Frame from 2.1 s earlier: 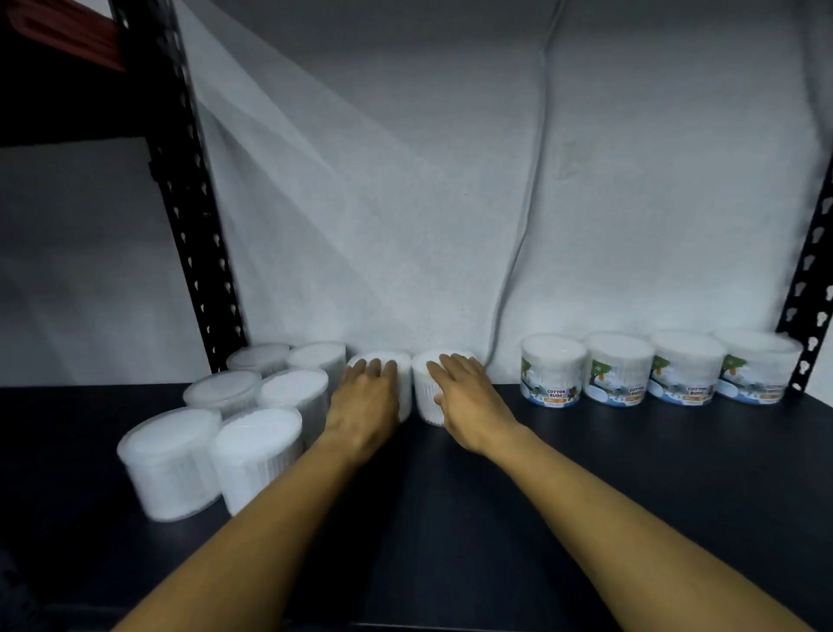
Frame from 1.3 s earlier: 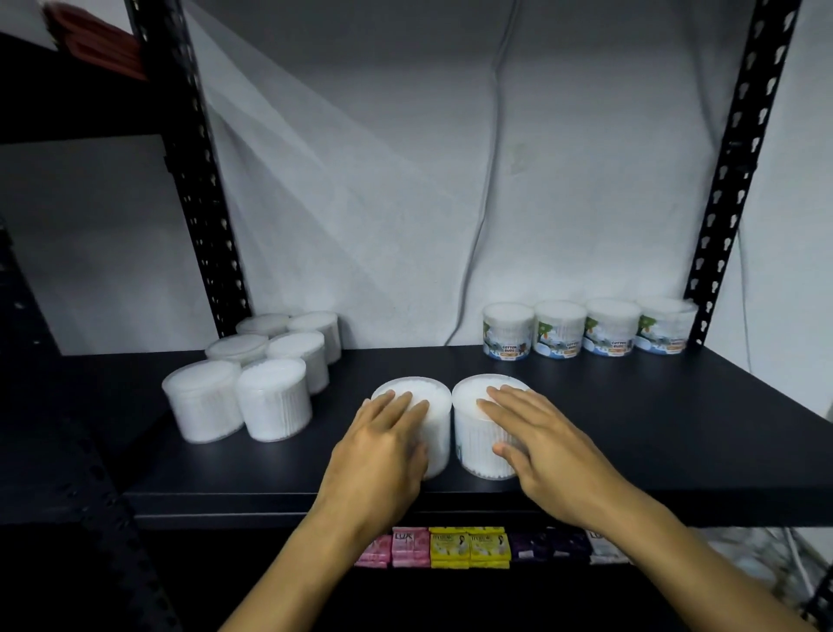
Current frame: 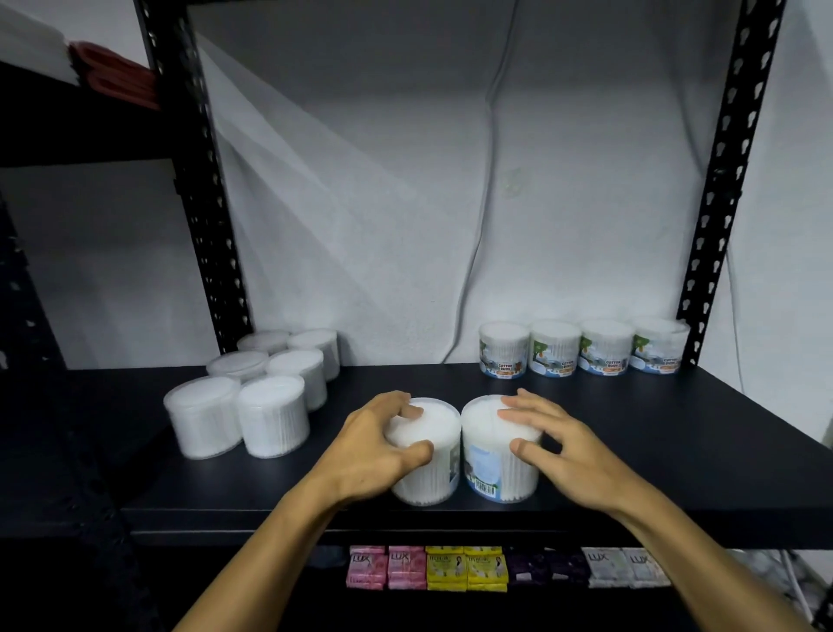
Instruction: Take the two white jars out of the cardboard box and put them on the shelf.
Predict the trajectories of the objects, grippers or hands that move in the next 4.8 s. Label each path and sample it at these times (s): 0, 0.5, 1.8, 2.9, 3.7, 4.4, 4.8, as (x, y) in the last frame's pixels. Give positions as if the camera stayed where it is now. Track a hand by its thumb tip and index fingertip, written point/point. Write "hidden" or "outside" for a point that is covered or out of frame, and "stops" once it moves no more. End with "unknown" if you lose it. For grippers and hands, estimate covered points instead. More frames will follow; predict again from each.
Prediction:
white cotton bud jar: (424, 450) (427, 448) (425, 447) (427, 443) (427, 444) (453, 437) (540, 416)
white cotton bud jar: (500, 447) (499, 447) (504, 442) (508, 442) (510, 444) (539, 439) (636, 415)
left hand: (431, 447)/(420, 409) (462, 434)/(405, 399) (441, 443)/(411, 409) (436, 436)/(417, 413) (428, 451)/(411, 399) (460, 445)/(447, 413) (560, 419)/(542, 391)
right hand: (508, 443)/(492, 414) (482, 442)/(510, 411) (508, 438)/(517, 411) (521, 434)/(521, 410) (527, 445)/(535, 394) (544, 441)/(541, 414) (638, 419)/(636, 396)

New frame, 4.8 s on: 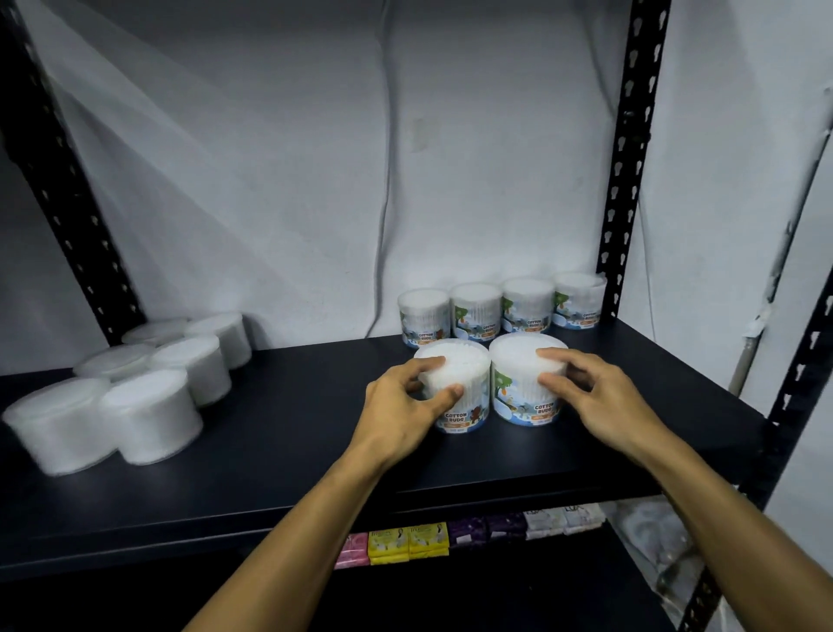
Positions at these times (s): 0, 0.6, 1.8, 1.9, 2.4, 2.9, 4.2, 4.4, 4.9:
white cotton bud jar: (454, 384) (542, 338) (549, 329) stops
white cotton bud jar: (527, 378) (607, 330) (608, 320) stops
white cotton bud jar: (60, 425) (60, 425) (60, 425) (60, 425) (60, 425) (60, 425) (259, 425) (299, 423) (329, 427)
white cotton bud jar: (151, 416) (151, 416) (151, 416) (151, 416) (151, 416) (151, 416) (343, 421) (382, 421) (420, 422)
left hand: (459, 389)/(444, 361) (559, 332)/(535, 314) (569, 322)/(541, 294) (570, 320)/(545, 286) (406, 348)/(392, 314) (88, 419)/(86, 350) (264, 440)/(254, 395) (307, 438)/(297, 393) (350, 425)/(307, 360)
right hand: (539, 380)/(535, 357) (624, 325)/(614, 311) (628, 316)/(617, 297) (629, 319)/(620, 289) (493, 348)/(484, 312) (165, 394)/(168, 353) (300, 441)/(289, 395) (348, 441)/(332, 395) (386, 434)/(390, 370)

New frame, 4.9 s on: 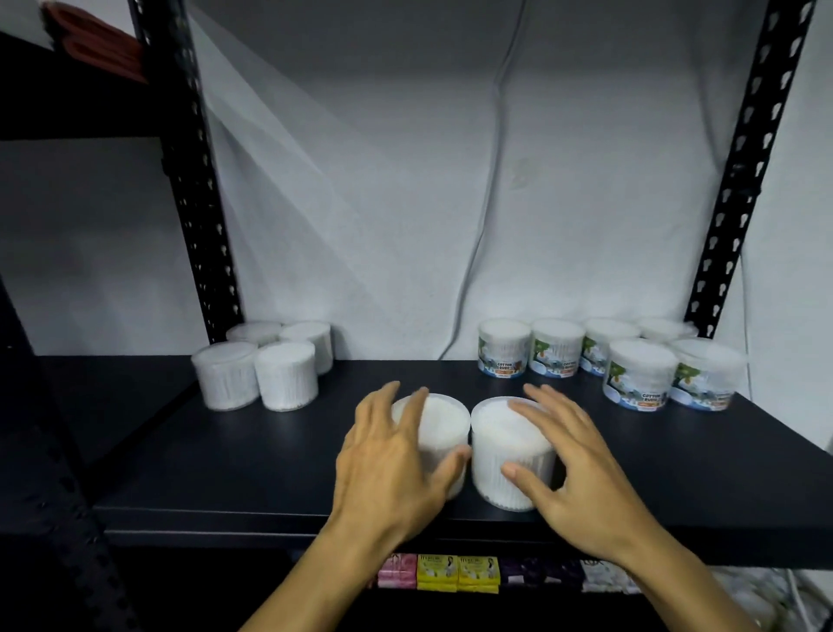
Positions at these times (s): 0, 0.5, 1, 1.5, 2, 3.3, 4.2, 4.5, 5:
left hand: (470, 447)/(424, 378) (452, 437)/(417, 403) (451, 439)/(429, 388) (464, 436)/(424, 393) (450, 446)/(441, 385) (455, 441)/(419, 387) (439, 432)/(423, 402) stops
right hand: (503, 461)/(507, 399) (502, 452)/(512, 420) (523, 438)/(510, 397) (504, 447)/(514, 420) (525, 444)/(512, 422) (526, 442)/(543, 391) (527, 438)/(526, 414) (531, 436)/(525, 412) (532, 432)/(526, 409)

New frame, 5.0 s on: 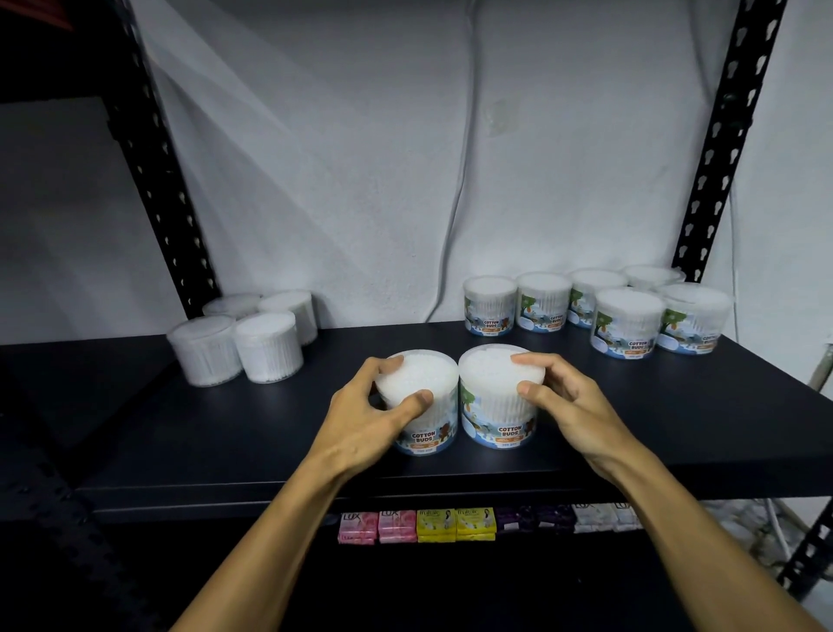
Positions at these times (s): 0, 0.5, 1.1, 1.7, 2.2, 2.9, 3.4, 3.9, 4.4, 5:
white cotton bud jar: (419, 401) (417, 399) (447, 380) (501, 335) (505, 330) stops
white cotton bud jar: (500, 396) (500, 395) (524, 376) (562, 334) (565, 327) stops
white cotton bud jar: (204, 351) (204, 351) (204, 351) (204, 351) (204, 351) (204, 351) (204, 351) (204, 351) (211, 348) (231, 363)
white cotton bud jar: (268, 347) (268, 347) (268, 347) (268, 347) (268, 347) (268, 347) (268, 347) (268, 347) (265, 346) (294, 357)
left hand: (425, 391)/(408, 360) (425, 417)/(389, 347) (455, 404)/(433, 355) (509, 347)/(487, 310) (515, 340)/(491, 305) (516, 339)/(491, 303) (482, 328)/(455, 285) (241, 350)/(224, 306) (207, 353)/(204, 323) (226, 366)/(227, 333)
right hand: (517, 385)/(511, 363) (515, 404)/(534, 338) (529, 399)/(543, 350) (574, 350)/(579, 312) (593, 346)/(586, 307) (594, 349)/(587, 306) (577, 353)/(576, 310) (319, 350)/(318, 314) (250, 351)/(246, 319) (282, 362)/(272, 331)

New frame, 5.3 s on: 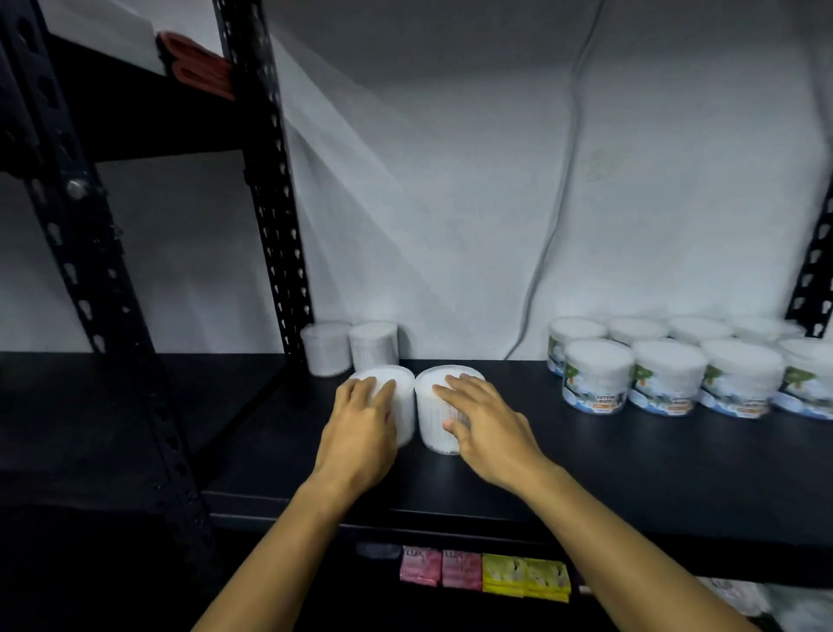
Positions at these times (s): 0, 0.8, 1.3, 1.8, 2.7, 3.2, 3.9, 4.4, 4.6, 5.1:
white cotton bud jar: (385, 405) (509, 442) (508, 443) (507, 445) (505, 446) (509, 447) (508, 441) stops
white cotton bud jar: (449, 409) (596, 451) (591, 450) (594, 452) (592, 451) (596, 452) (598, 446) stops
left hand: (388, 409)/(390, 377) (526, 454)/(526, 408) (552, 425)/(506, 402) (516, 442)/(514, 429) (538, 439)/(504, 411) (557, 435)/(502, 398) (525, 442)/(513, 412) (543, 436)/(494, 407) (529, 438)/(502, 410) (523, 436)/(510, 407)
right hand: (447, 413)/(433, 379) (608, 463)/(584, 412) (585, 446)/(604, 419) (615, 453)/(606, 433) (595, 459)/(605, 437) (593, 447)/(606, 395) (613, 455)/(604, 417) (595, 443)/(608, 411) (606, 442)/(608, 413) (611, 442)/(607, 412)

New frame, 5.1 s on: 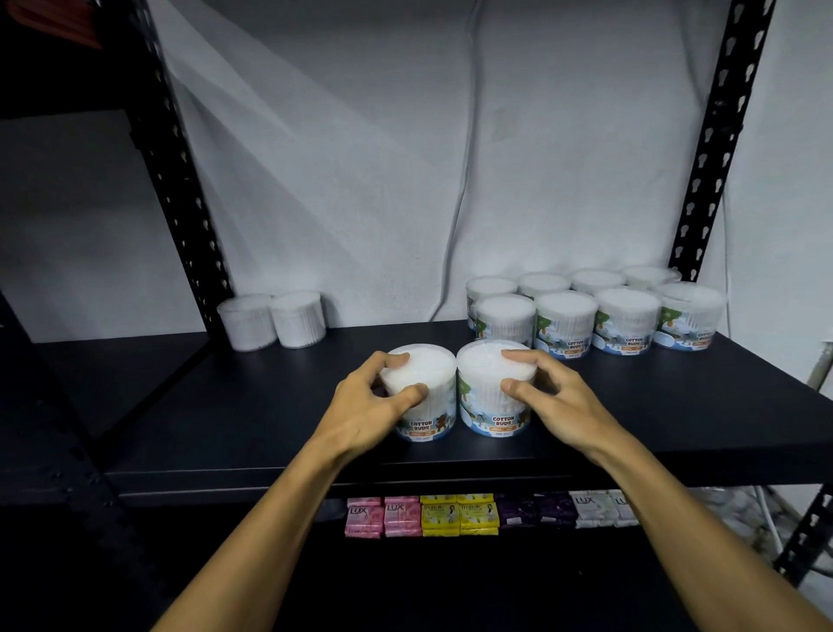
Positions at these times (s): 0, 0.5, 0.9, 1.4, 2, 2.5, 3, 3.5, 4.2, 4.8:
white cotton bud jar: (420, 391) (419, 391) (420, 391) (419, 390) (505, 383) (646, 368) (675, 354) (679, 351) (679, 348) (671, 347)
white cotton bud jar: (496, 387) (495, 386) (494, 386) (496, 386) (584, 381) (725, 369) (750, 354) (746, 348) (743, 344) hidden
left hand: (421, 385)/(412, 360) (421, 386)/(412, 358) (419, 386)/(411, 355) (427, 408)/(404, 360) (518, 397)/(495, 357) (665, 381)/(631, 339) (697, 366)/(662, 326) (703, 360)/(663, 320) (701, 356)/(662, 318) (612, 318)/(581, 282)
right hand: (501, 384)/(499, 358) (503, 382)/(498, 353) (505, 382)/(496, 353) (489, 412)/(507, 354) (586, 394)/(591, 358) (735, 383)/(738, 349) (764, 362)/(760, 334) (764, 355)/(757, 326) (761, 350)/(752, 320) (715, 348)/(715, 284)

